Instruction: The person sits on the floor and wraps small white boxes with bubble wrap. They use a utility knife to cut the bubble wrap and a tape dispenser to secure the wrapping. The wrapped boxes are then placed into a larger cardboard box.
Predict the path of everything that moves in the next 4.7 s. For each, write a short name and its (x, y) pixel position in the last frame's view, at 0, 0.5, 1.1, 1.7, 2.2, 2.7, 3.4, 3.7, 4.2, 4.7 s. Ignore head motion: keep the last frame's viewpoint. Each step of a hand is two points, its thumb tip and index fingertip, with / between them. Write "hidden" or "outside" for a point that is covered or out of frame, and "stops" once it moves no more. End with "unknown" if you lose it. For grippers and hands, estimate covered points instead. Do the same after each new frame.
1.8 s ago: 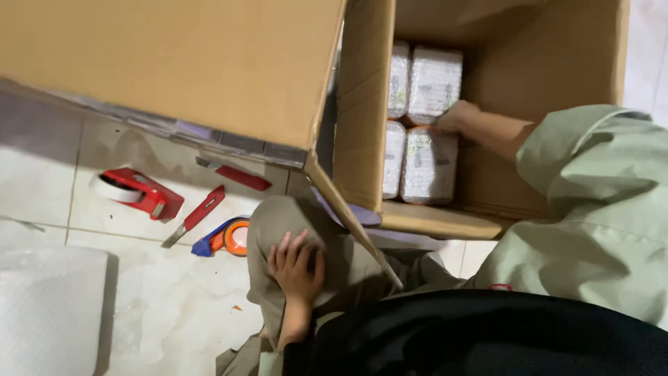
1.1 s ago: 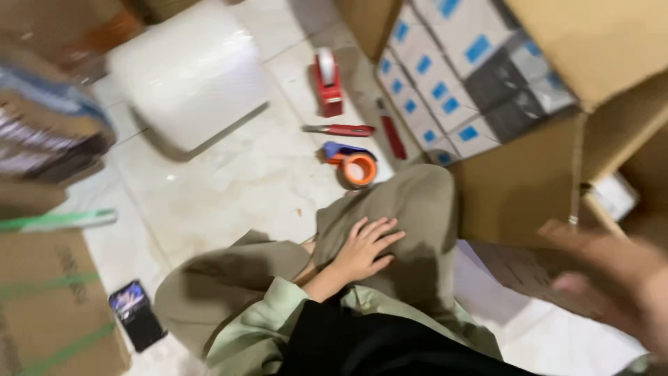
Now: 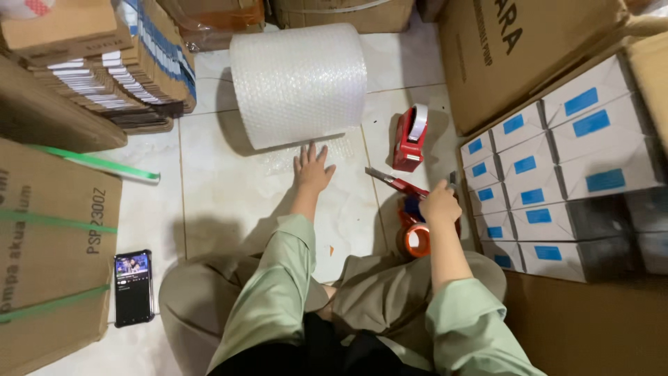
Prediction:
white product box: hidden hidden hidden (606, 203) (608, 197) (573, 191) (307, 187) (309, 162) stops
bubble wrap roll: (299, 86) (306, 117) (297, 63) stops
left hand: (334, 165)/(325, 148) (338, 216)/(338, 196) (345, 271)/(342, 241) (344, 263)/(343, 242) (345, 256)/(346, 240) (353, 248)/(353, 236) (297, 198)/(271, 175) (305, 185)/(280, 155) stops
right hand: (427, 201)/(443, 187) (308, 217)/(304, 185) (339, 164)/(322, 134) (551, 211)/(588, 206) (579, 178)/(620, 195) (528, 212)/(584, 213) (314, 213)/(334, 174) (312, 182)/(332, 149) (320, 177)/(332, 147) (319, 176)/(331, 148)

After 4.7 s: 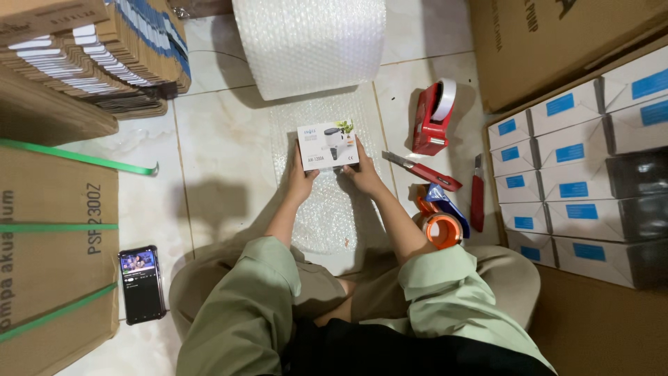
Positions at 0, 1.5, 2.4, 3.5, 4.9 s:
white product box: (328, 145) (341, 219) stops
left hand: (320, 169)/(298, 140) (344, 282)/(343, 278) (323, 182)/(323, 186) stops
right hand: (338, 166)/(351, 133) (359, 276)/(357, 276) (343, 185)/(343, 182) (444, 135)/(443, 139) (435, 158)/(433, 161)

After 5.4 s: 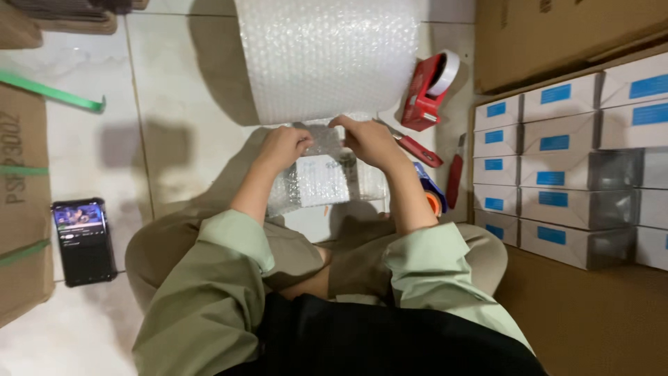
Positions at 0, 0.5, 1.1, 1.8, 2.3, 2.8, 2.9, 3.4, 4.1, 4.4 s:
white product box: (326, 179) (328, 176) (329, 179) (325, 177) (334, 202) (334, 207) (335, 207) (337, 210) (335, 199) (328, 177)
left hand: (310, 143)/(310, 144) (313, 146)/(312, 146) (314, 152)/(324, 152) (302, 154)/(318, 140) (310, 172)/(315, 166) (315, 184)/(310, 183) (315, 185)/(309, 183) (320, 190)/(316, 193) (318, 181)/(321, 174) (320, 140)/(323, 145)
right hand: (342, 144)/(333, 126) (319, 147)/(309, 127) (323, 154)/(321, 143) (335, 207)/(310, 152) (340, 221)/(319, 175) (342, 216)/(322, 178) (343, 215)/(323, 181) (340, 218)/(320, 183) (330, 215)/(323, 191) (324, 183)/(322, 159)

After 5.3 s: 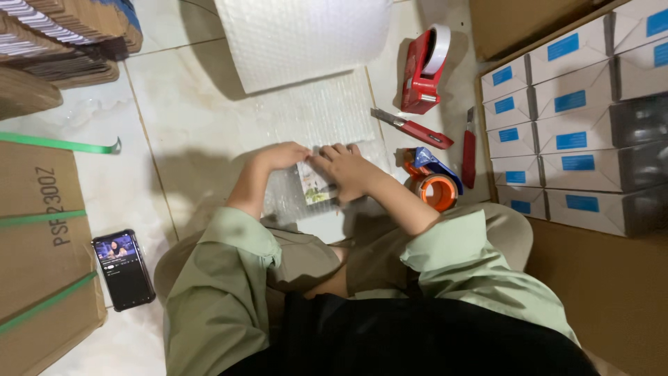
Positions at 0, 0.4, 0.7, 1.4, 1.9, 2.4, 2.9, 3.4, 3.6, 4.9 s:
white product box: (326, 178) (327, 195) (325, 187) (324, 167) (326, 166) (330, 169) (329, 175) (329, 175) (329, 175) (330, 212)
red utility knife with long blade: (413, 128) (413, 128) (413, 128) (413, 128) (413, 128) (413, 128) (385, 115) (296, 126) (339, 116) (421, 137)
left hand: (310, 153)/(311, 159) (314, 177)/(317, 164) (316, 176)/(314, 172) (302, 127)/(312, 127) (309, 138)/(308, 145) (313, 145)/(309, 150) (310, 139)/(309, 139) (269, 150)/(273, 127) (267, 150)/(273, 126) (292, 143)/(290, 116)
right hand: (341, 204)/(315, 163) (338, 208)/(322, 175) (336, 195)/(324, 175) (310, 168)/(311, 150) (309, 157)/(318, 143) (371, 112)/(368, 97) (395, 121)/(391, 104) (297, 135)/(283, 131) (338, 123)/(330, 119) (313, 207)/(316, 193)

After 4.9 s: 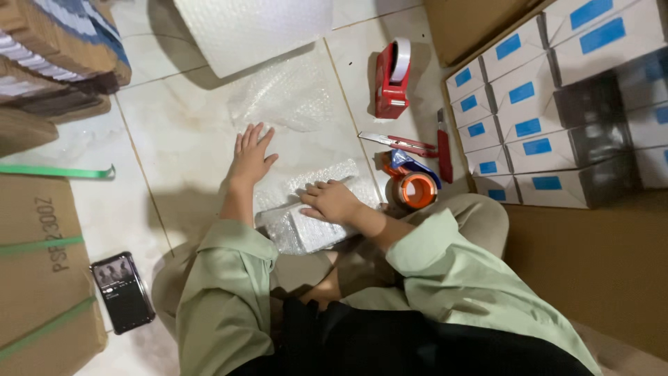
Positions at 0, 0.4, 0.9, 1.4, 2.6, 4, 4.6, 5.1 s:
white product box: (318, 217) (323, 218) (314, 174) (304, 176) (302, 164) (292, 174) (298, 167) (288, 173)
left hand: (277, 156)/(273, 132) (301, 181)/(311, 180) (305, 160)/(300, 163) (308, 187)/(309, 180) (296, 180)/(307, 172) (296, 186)/(308, 187) (290, 179)/(278, 174) (247, 207)/(222, 213)
right hand: (301, 213)/(304, 200) (301, 211)/(310, 191) (303, 187)/(304, 174) (317, 178)/(316, 167) (398, 92)/(399, 89) (303, 163)/(301, 168) (306, 183)/(316, 179) (295, 205)/(263, 154)

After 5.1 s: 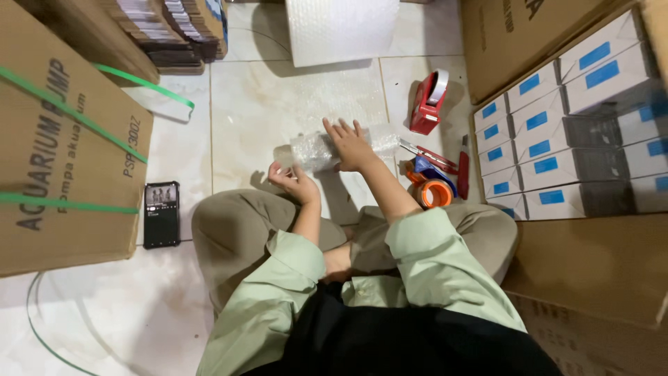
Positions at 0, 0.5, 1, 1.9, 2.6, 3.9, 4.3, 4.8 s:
white product box: (336, 147) (349, 159) (356, 173) (358, 164) (359, 171) (366, 169) (368, 168) (367, 173)
left hand: (296, 166)/(275, 164) (357, 182)/(316, 145) (364, 190)/(332, 144) (360, 170)/(349, 167) (357, 167)/(358, 150) (366, 181)/(369, 172) (369, 182)/(371, 172) (370, 183)/(372, 177)
right hand: (337, 173)/(324, 121) (365, 181)/(370, 143) (366, 159)/(354, 155) (364, 172)/(373, 164) (362, 160)/(362, 142) (429, 110)/(432, 111) (428, 121)/(430, 124) (408, 119)/(409, 121)

